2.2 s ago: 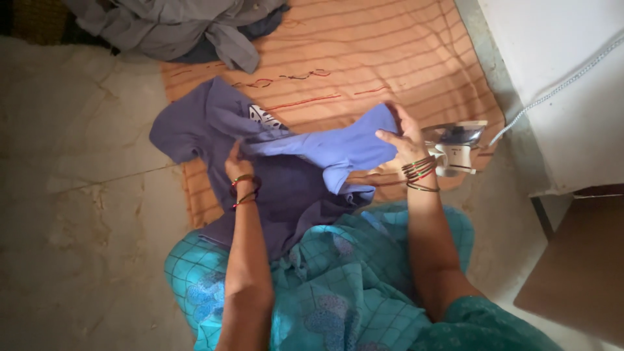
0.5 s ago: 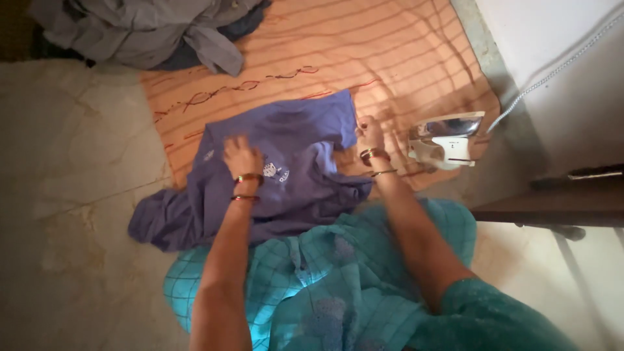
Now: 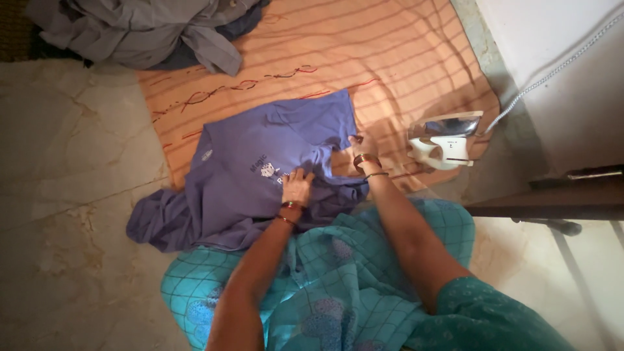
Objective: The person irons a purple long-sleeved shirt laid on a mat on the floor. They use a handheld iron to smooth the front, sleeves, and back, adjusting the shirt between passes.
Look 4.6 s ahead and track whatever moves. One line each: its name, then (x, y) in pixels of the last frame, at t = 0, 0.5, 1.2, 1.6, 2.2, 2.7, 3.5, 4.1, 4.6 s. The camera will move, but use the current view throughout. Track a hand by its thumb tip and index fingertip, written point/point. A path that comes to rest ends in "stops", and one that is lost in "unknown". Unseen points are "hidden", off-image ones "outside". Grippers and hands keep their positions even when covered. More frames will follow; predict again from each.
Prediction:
purple shirt: (263, 178) (262, 177) (265, 174) (267, 170) (247, 180) stops
white corded iron: (445, 141) (445, 141) (445, 141) (445, 141) (445, 141) (445, 141) (445, 141) (448, 103) (341, 121)
left hand: (309, 182)/(312, 172) (313, 175)/(311, 172) (216, 135)/(201, 141) (210, 135)/(203, 139) (278, 146)/(261, 131) (281, 161)/(259, 148) (319, 187)/(309, 166) (325, 194)/(319, 173) (281, 175)/(261, 157)
right hand: (351, 135)/(355, 135) (360, 127)/(366, 123) (344, 92)/(351, 96) (347, 83)/(352, 81) (319, 130)/(331, 110) (314, 144)/(326, 122) (405, 143)/(400, 140) (450, 105)/(450, 106) (337, 111)/(353, 111)

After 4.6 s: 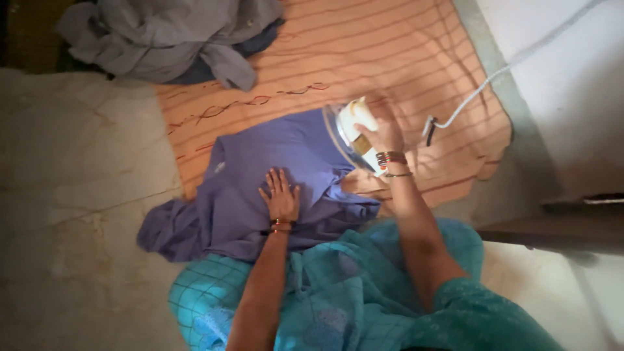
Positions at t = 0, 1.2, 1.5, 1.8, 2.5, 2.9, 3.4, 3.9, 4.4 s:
white corded iron: (357, 137) (337, 140) (338, 120) (348, 130) (359, 126) (354, 141) (342, 122) (329, 143) (314, 124)
right hand: (354, 127)/(369, 127) (329, 126)/(349, 129) (329, 104)/(348, 112) (342, 114)/(359, 124) (353, 105)/(371, 105) (346, 129)/(363, 128) (332, 106)/(349, 105) (327, 142)/(341, 130) (304, 117)/(318, 112)

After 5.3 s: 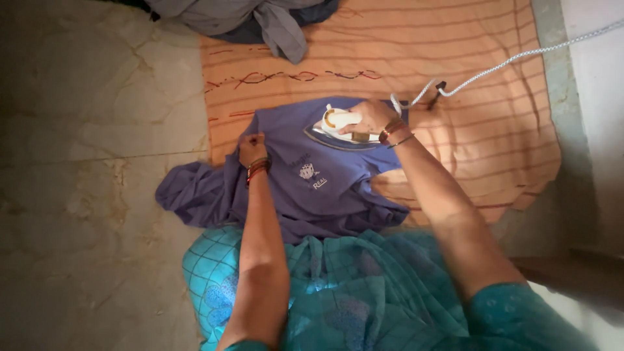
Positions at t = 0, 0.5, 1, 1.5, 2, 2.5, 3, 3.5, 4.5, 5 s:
white corded iron: (346, 127) (340, 121) (375, 155) (372, 116) (396, 134) (414, 114) (442, 112) (466, 96) (499, 147) (498, 166)
left hand: (262, 132)/(257, 137) (267, 138)/(258, 136) (289, 148)/(272, 131) (328, 163)/(312, 141) (329, 166)/(307, 145) (327, 166)/(306, 146) (328, 168)/(309, 146) (317, 172)/(298, 150) (271, 158)/(266, 151) (240, 162)/(220, 155)
right hand: (342, 131)/(352, 118) (327, 116)/(339, 106) (361, 137)/(378, 139) (358, 105)/(376, 108) (386, 117)/(400, 125) (404, 96)/(423, 98) (432, 101)/(449, 109) (453, 87)/(472, 93) (484, 144)/(507, 145) (485, 165)/(490, 170)

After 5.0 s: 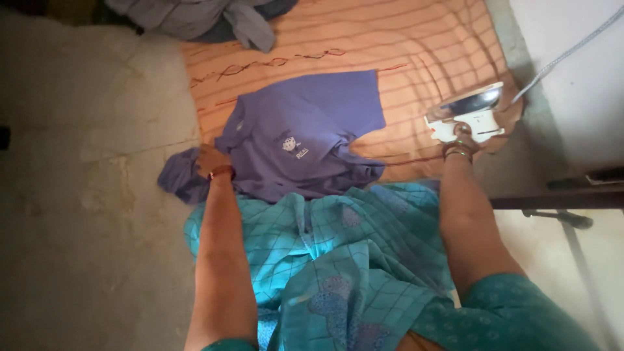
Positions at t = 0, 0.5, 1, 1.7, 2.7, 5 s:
purple shirt: (281, 148) (276, 144) (286, 141) (318, 125) (343, 150) (202, 15)
white corded iron: (466, 115) (453, 122) stops
left hand: (224, 150)/(203, 145) (211, 129)/(200, 131) (233, 126)/(234, 125) (268, 15)/(277, 14) (332, 141)/(338, 116) outside
right hand: (463, 121)/(470, 126) (426, 121)/(431, 118) (363, 135)/(364, 135) (302, 124)/(334, 93) (379, 111)/(370, 109) outside

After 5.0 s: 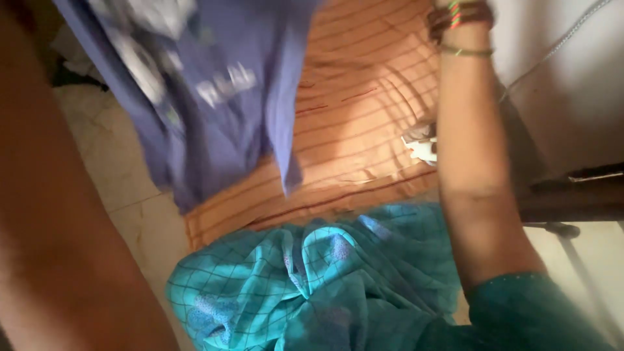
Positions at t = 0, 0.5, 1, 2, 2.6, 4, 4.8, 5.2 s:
purple shirt: (210, 83) (219, 72) (251, 141) (252, 145) (249, 154) (245, 155) (238, 152) (238, 152)
left hand: outside/(54, 1) (121, 111)/(128, 99) (221, 216)/(217, 213) (217, 212)/(207, 208) (225, 206)/(220, 205) (242, 195)/(238, 197) (307, 210)/(302, 186) (311, 218)/(305, 192)
right hand: outside (400, 74)/(405, 72) (376, 178)/(377, 177) (374, 161)/(371, 162) (367, 155)/(369, 155) (360, 164)/(369, 164) (318, 179)/(323, 156) (335, 165)/(348, 143)

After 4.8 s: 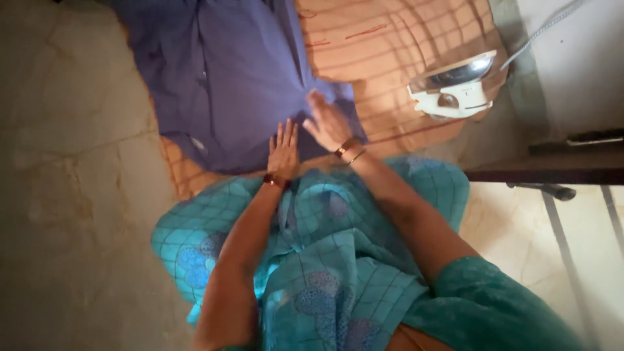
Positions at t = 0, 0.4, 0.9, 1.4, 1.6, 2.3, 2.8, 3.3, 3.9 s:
purple shirt: (232, 78) (232, 78) (232, 78) (233, 81) (234, 83) (266, 105) stops
white corded iron: (453, 88) (453, 88) (453, 88) (453, 88) (453, 88) (470, 82) (476, 65) (423, 95) (339, 140)
left hand: (297, 153)/(294, 127) (301, 162)/(297, 134) (302, 165)/(305, 139) (294, 160)/(294, 154) (295, 160)/(293, 156) (285, 150)/(284, 147) (288, 159)/(286, 155) (293, 170)/(292, 167) (295, 167)/(295, 159)
right hand: (311, 120)/(318, 95) (329, 109)/(344, 86) (327, 122)/(346, 102) (358, 127)/(366, 128) (360, 135)/(367, 134) (462, 90)/(479, 93) (474, 54)/(477, 59) (415, 77)/(425, 74) (330, 128)/(349, 120)

